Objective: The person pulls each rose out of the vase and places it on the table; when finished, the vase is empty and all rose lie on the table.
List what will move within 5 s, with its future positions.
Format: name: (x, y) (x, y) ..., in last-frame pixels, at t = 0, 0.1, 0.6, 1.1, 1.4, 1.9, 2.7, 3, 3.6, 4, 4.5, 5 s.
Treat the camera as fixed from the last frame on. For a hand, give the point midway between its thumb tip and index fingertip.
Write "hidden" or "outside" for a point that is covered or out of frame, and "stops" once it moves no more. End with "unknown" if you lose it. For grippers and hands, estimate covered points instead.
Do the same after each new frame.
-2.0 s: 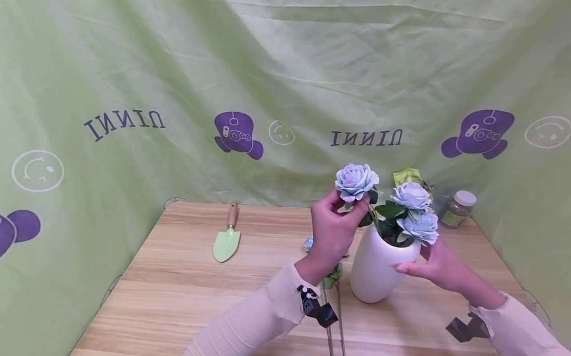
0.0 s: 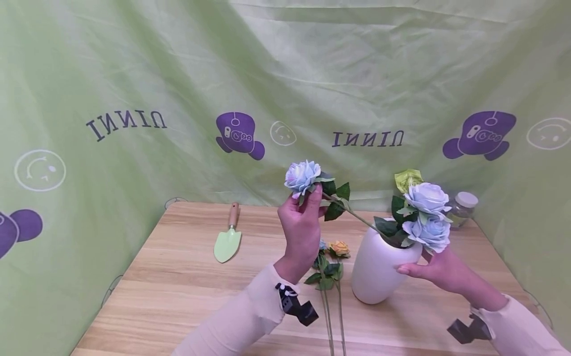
light blue rose: (302, 178) (298, 177) (287, 175) (276, 174) (266, 171) (240, 166) (250, 171) (273, 193) (289, 229) (292, 239) (297, 240) (296, 242)
left hand: (320, 185) (316, 185) (305, 181) (294, 181) (284, 178) (259, 169) (265, 178) (284, 203) (296, 242) (298, 256) stops

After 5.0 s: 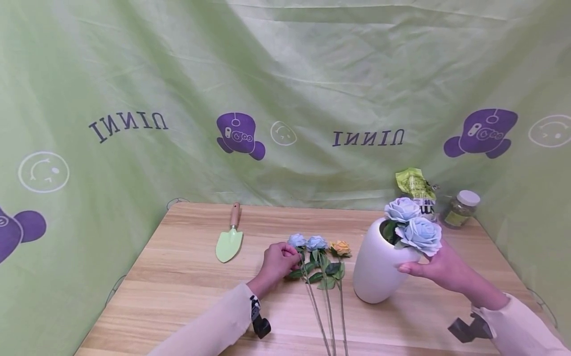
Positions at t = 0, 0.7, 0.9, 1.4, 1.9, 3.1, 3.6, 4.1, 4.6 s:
light blue rose: (402, 209) (402, 209) (402, 209) (402, 209) (402, 209) (407, 205) (399, 194) (377, 188) (370, 191)
left hand: (300, 259) (315, 254) (329, 253) (362, 231) (381, 215) (401, 216) (397, 211) (383, 202) (376, 204)

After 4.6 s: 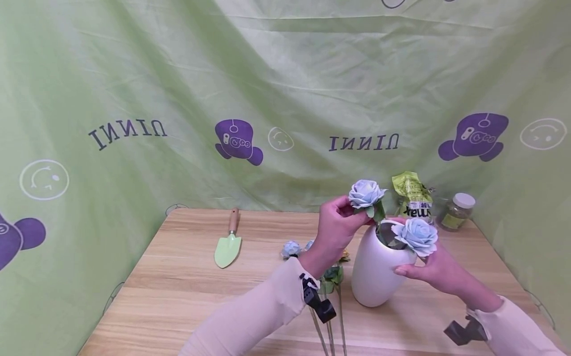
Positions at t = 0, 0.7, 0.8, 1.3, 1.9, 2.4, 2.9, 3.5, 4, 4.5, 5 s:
light blue rose: (366, 194) (368, 194) (368, 194) (362, 191) (340, 182) (319, 177) (302, 175) (289, 176) (282, 180) (274, 185) (259, 188)
left hand: (373, 207) (374, 207) (374, 207) (372, 203) (352, 191) (336, 183) (319, 177) (304, 181) (298, 186) (288, 189) (272, 194)

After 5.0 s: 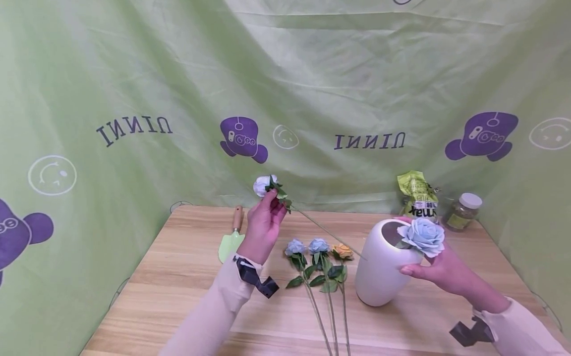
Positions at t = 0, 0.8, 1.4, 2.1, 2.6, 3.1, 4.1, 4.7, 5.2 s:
light blue rose: (264, 186) (281, 225) (276, 248) (276, 251) (280, 255) (278, 255) (271, 261) stops
left hand: (276, 192) (286, 239) (280, 264) (282, 266) (284, 274) (284, 278) (324, 270) (374, 242) (418, 242)

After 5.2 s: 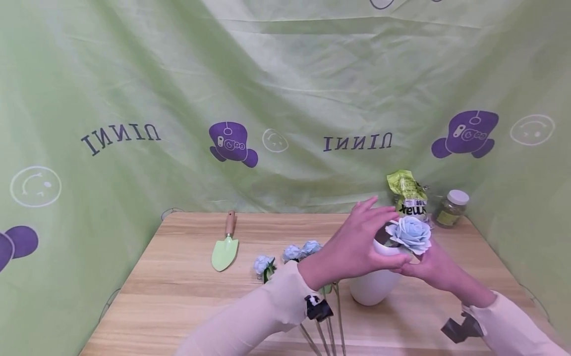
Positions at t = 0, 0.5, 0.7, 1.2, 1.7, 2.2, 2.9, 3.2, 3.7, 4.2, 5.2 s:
light blue rose: (410, 233) (411, 231) (412, 230) (412, 230) (410, 225) (390, 204) (357, 191) (348, 185) (329, 178) (315, 176) (294, 182)
left hand: (407, 239) (410, 237) (412, 235) (409, 234) (409, 225) (390, 210) (366, 198) (359, 191) (342, 183) (327, 179) (306, 183)

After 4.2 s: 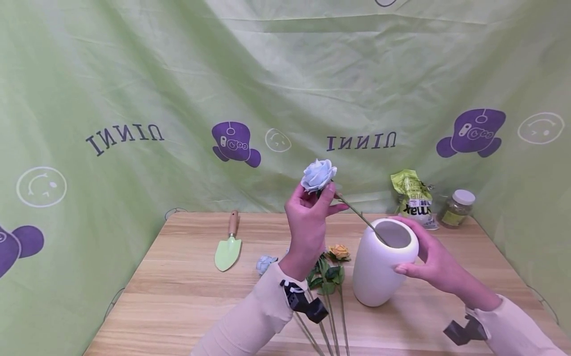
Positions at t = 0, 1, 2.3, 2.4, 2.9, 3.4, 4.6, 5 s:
light blue rose: (319, 176) (297, 182) (283, 183) (281, 185) (271, 194) (257, 198) (228, 251) (235, 264)
left hand: (331, 178) (310, 183) (296, 184) (294, 185) (283, 194) (266, 199) (238, 258) (243, 274)

